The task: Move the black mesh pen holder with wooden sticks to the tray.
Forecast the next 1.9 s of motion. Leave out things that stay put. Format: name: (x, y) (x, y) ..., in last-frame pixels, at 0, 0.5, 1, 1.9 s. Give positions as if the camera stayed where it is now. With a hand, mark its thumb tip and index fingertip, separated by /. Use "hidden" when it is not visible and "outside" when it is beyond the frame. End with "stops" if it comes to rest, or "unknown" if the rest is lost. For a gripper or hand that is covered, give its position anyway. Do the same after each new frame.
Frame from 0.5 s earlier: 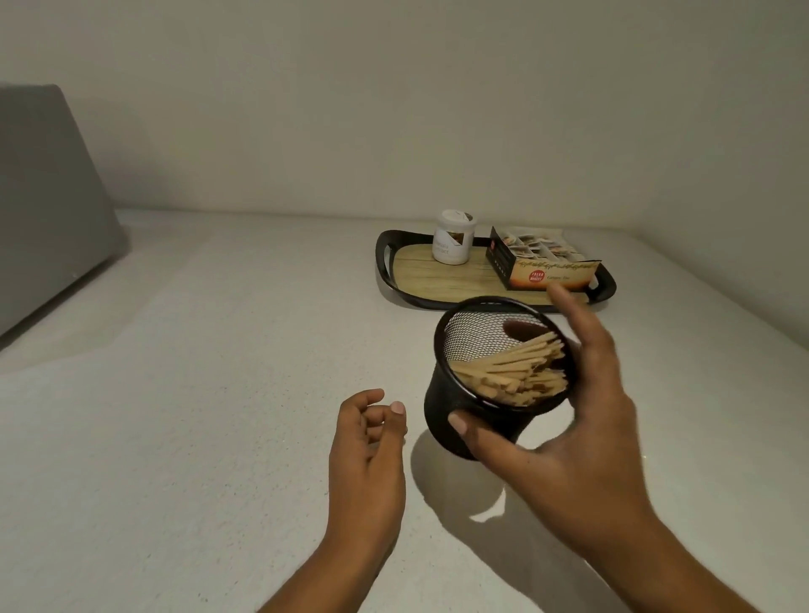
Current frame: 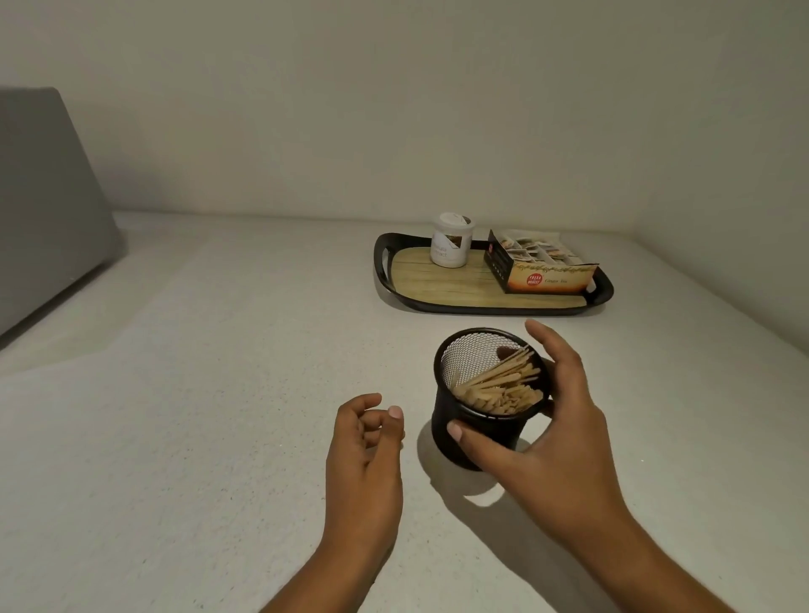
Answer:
black mesh pen holder with wooden sticks: (488, 396) (475, 408) (462, 281) (439, 269)
left hand: (398, 412)/(388, 393) (399, 412)/(390, 396) (385, 393)/(381, 368) (408, 433)/(376, 389)
right hand: (451, 445)/(517, 323) (445, 442)/(502, 340) (437, 288)/(480, 237) (420, 265)/(460, 240)

